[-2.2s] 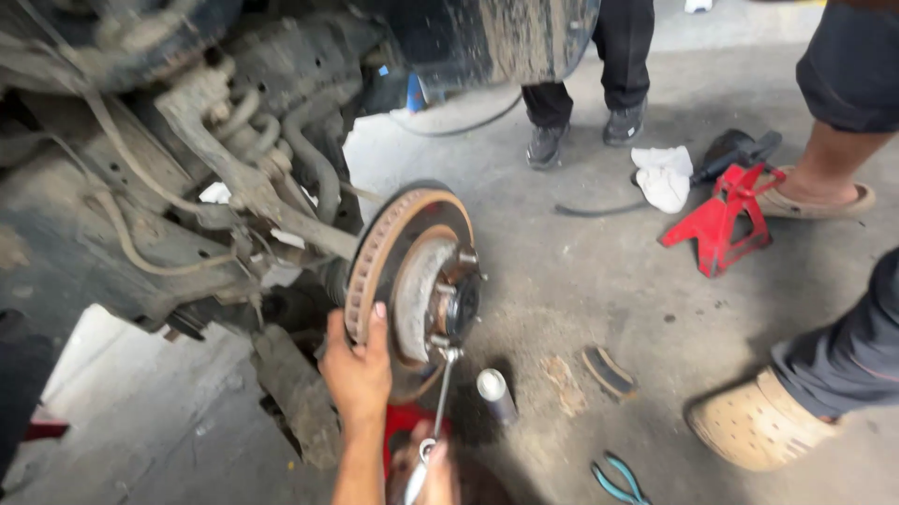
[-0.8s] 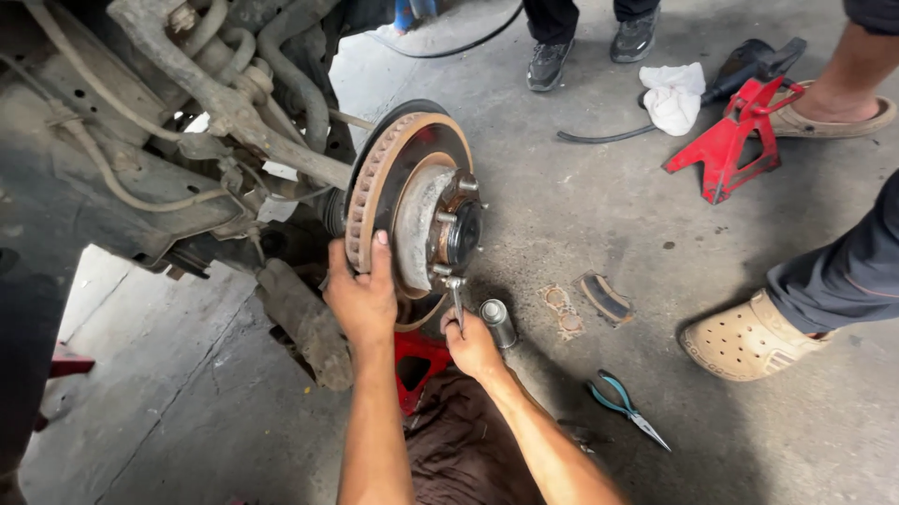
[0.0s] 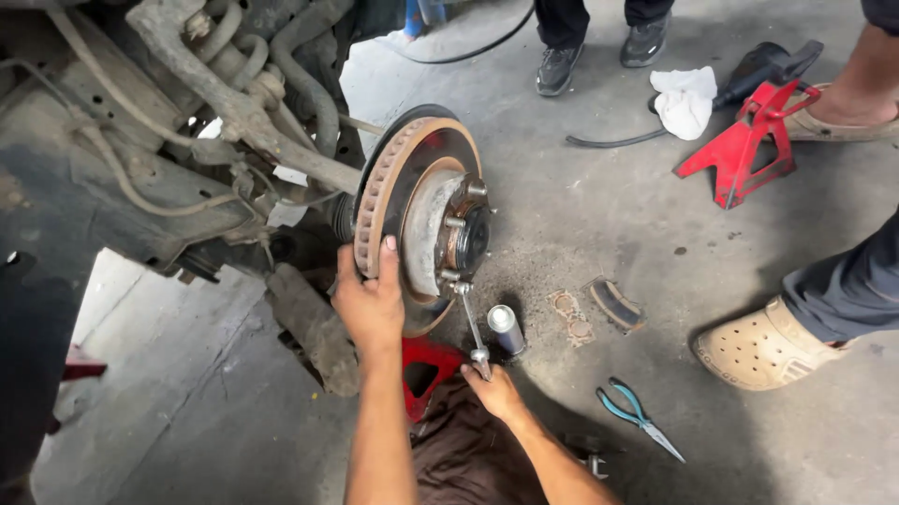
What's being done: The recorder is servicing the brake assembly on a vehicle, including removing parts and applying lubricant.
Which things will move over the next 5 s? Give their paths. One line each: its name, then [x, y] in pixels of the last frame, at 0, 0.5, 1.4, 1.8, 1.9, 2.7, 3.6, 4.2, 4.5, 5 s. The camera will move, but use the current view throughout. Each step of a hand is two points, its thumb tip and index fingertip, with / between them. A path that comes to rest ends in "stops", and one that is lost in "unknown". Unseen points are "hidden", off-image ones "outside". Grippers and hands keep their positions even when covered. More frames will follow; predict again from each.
large silver combination wrench: [486, 375] [486, 376] [479, 385] [478, 387] [480, 383] [474, 387] stops
left hand: [389, 241]/[376, 244] [387, 240]/[370, 243] [394, 235]/[363, 239] [416, 224]/[382, 212] [411, 220]/[375, 209] [418, 206]/[388, 206] [418, 230]/[375, 234] [414, 199]/[358, 176] [439, 180]/[383, 189] [426, 188]/[378, 182]
right hand: [468, 369]/[474, 382] [465, 367]/[478, 396] [455, 378]/[463, 406] [456, 388]/[461, 412] [459, 387]/[466, 407] [455, 396]/[454, 414] [452, 398]/[463, 419] [456, 388]/[461, 403] [453, 393]/[459, 406] [452, 392]/[458, 415]

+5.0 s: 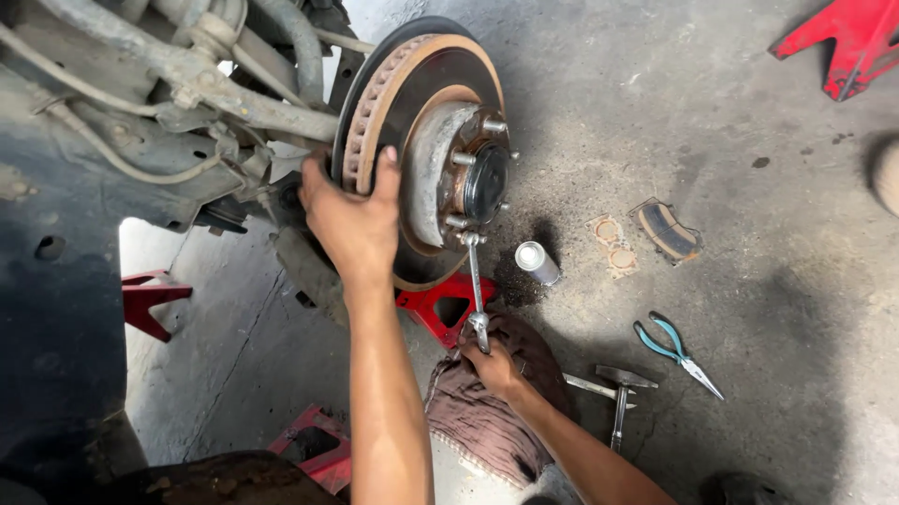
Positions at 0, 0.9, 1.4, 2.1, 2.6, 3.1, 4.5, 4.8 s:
small silver combination wrench: [475, 278] [474, 281] [564, 235] [545, 170] [552, 168] [493, 268] [473, 252] [471, 242]
large silver combination wrench: [482, 341] [487, 342] [513, 269] [600, 189] [603, 176] [505, 310] [489, 324] [488, 332]
left hand: [383, 151]/[327, 145] [388, 178]/[377, 169] [388, 175]/[376, 170] [389, 174]/[374, 164] [392, 165]/[372, 156] [388, 167]/[376, 155] [410, 191]/[364, 177] [474, 230]/[450, 248]
right hand: [460, 342]/[467, 365] [469, 334]/[476, 349] [514, 268]/[497, 269] [566, 190]/[557, 179] [568, 182]/[564, 175] [499, 304]/[500, 258] [465, 287]/[475, 253] [467, 297]/[472, 271]

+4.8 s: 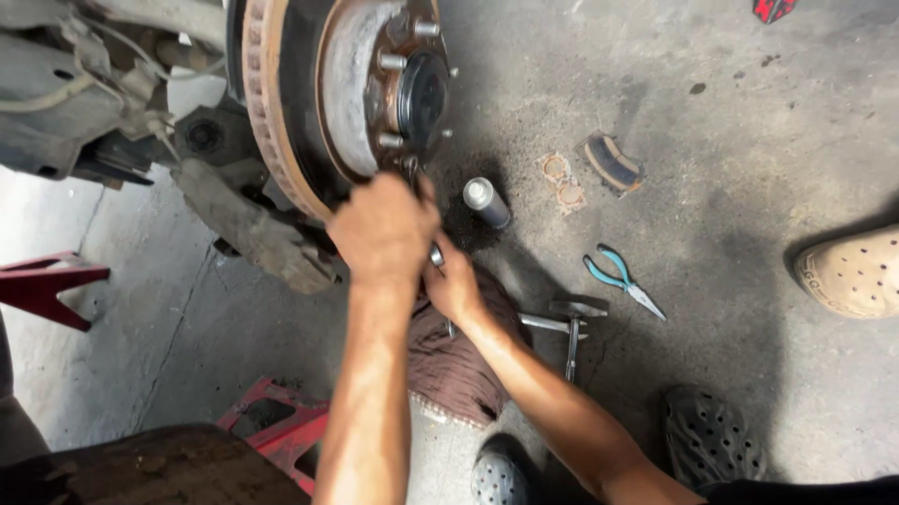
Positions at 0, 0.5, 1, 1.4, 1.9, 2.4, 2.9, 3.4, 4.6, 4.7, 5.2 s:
small silver combination wrench: [417, 189] [422, 212] [430, 226] [431, 224] [434, 222] [429, 214] [415, 224] [427, 234] stops
large silver combination wrench: [444, 288] [475, 298] [462, 297] [465, 287] [448, 291] [454, 293] [444, 304] [448, 310] [446, 318] [446, 318] [441, 326]
left hand: [417, 174]/[392, 197] [423, 177]/[414, 202] [432, 181]/[427, 217] [434, 181]/[426, 220] [435, 182]/[430, 220] [302, 122]/[254, 136] [314, 104]/[276, 77] [310, 108]/[283, 89] [314, 95]/[289, 93] [315, 97]/[294, 100] [316, 93]/[292, 93]
right hand: [419, 252]/[423, 224] [466, 305]/[475, 291] [465, 309]/[464, 309] [470, 296]/[475, 298] [454, 302]/[459, 321] [445, 315]/[439, 304] [446, 338]/[456, 336] [435, 339]/[451, 347] [428, 350]/[443, 360] [428, 350]/[445, 366] [419, 359]/[440, 381]

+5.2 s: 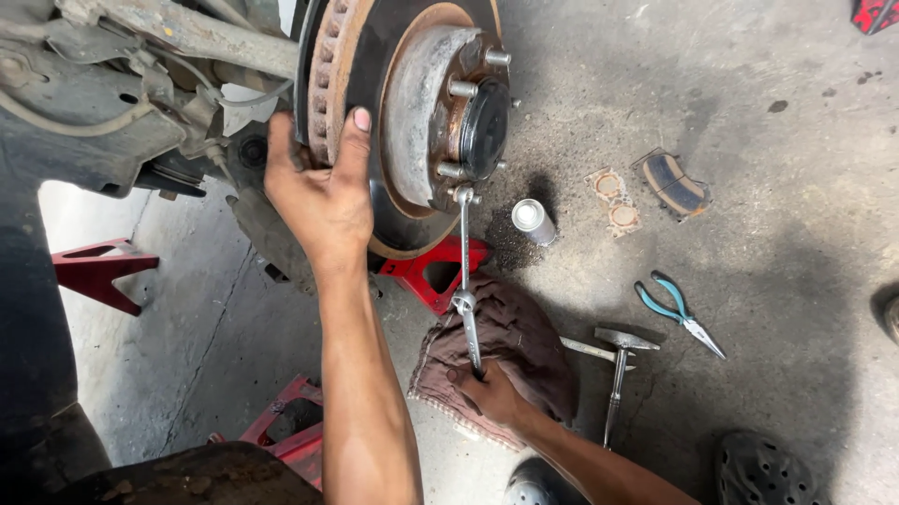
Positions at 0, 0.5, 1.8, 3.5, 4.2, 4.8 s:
small silver combination wrench: [465, 244] [463, 239] hidden [385, 335] [402, 265] [404, 252]
left hand: [357, 109]/[332, 107] [350, 113]/[323, 100] [175, 229]/[182, 199] [218, 250]/[222, 247] [200, 169]/[249, 154] [195, 168]/[246, 153]
right hand: [449, 373]/[469, 398] [456, 367]/[452, 367] unknown

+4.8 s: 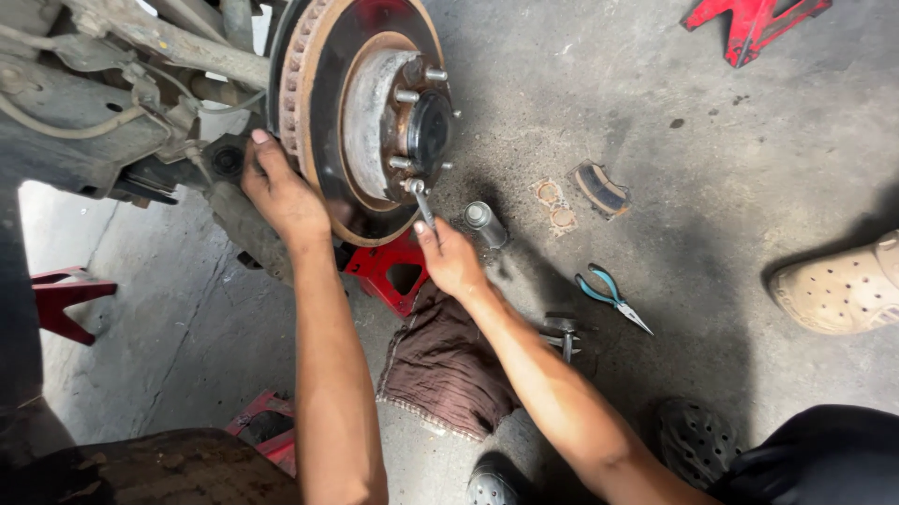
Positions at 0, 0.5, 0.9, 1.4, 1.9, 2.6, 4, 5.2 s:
small silver combination wrench: [427, 215] [432, 217] [435, 221] [513, 194] [589, 251] stops
aerosol lubricant spray can: [486, 226] [486, 226] [486, 226] [486, 226] [486, 226] [496, 196] [457, 186] [480, 146]
left hand: [256, 134]/[292, 129] [256, 140]/[293, 137] [263, 138]/[271, 114] [262, 134]/[291, 129] [280, 136]/[307, 127] [268, 132]/[286, 119] [260, 132]/[288, 124] [254, 137]/[288, 120]
right hand: [419, 221]/[425, 237] [416, 241]/[437, 247] [424, 258]/[432, 242] [494, 221]/[491, 222] [480, 245]/[508, 202] [471, 199]/[488, 138] [426, 182]/[430, 114] [444, 131]/[445, 61]

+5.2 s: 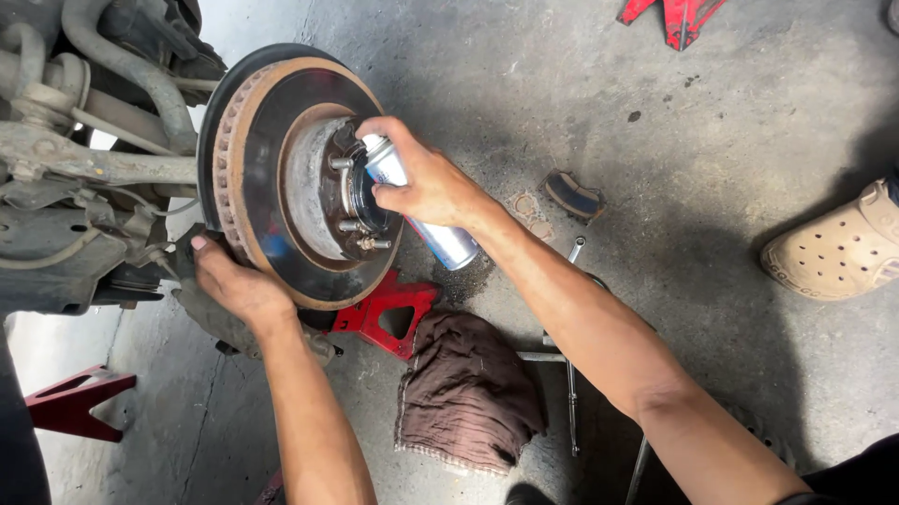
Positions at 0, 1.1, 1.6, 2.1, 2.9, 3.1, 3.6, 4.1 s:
aerosol lubricant spray can: [419, 201] [518, 237] [622, 227] [634, 226] stops
small steel hammer: [570, 380] [570, 380] [570, 380] [570, 380] [539, 369] [512, 344] [488, 249] [403, 217]
left hand: [192, 238]/[230, 211] [198, 234]/[222, 211] [212, 231]/[236, 215] [213, 224]/[249, 223] [207, 222]/[247, 218] [204, 231]/[232, 212] [225, 227]/[247, 218] [232, 228]/[249, 214]
right hand: [378, 194]/[364, 129] [498, 224]/[518, 178] [595, 231]/[632, 198] [614, 236]/[661, 202] [541, 383]/[557, 369] [512, 349]/[516, 347] [459, 291]/[447, 327] [401, 263]/[382, 306]

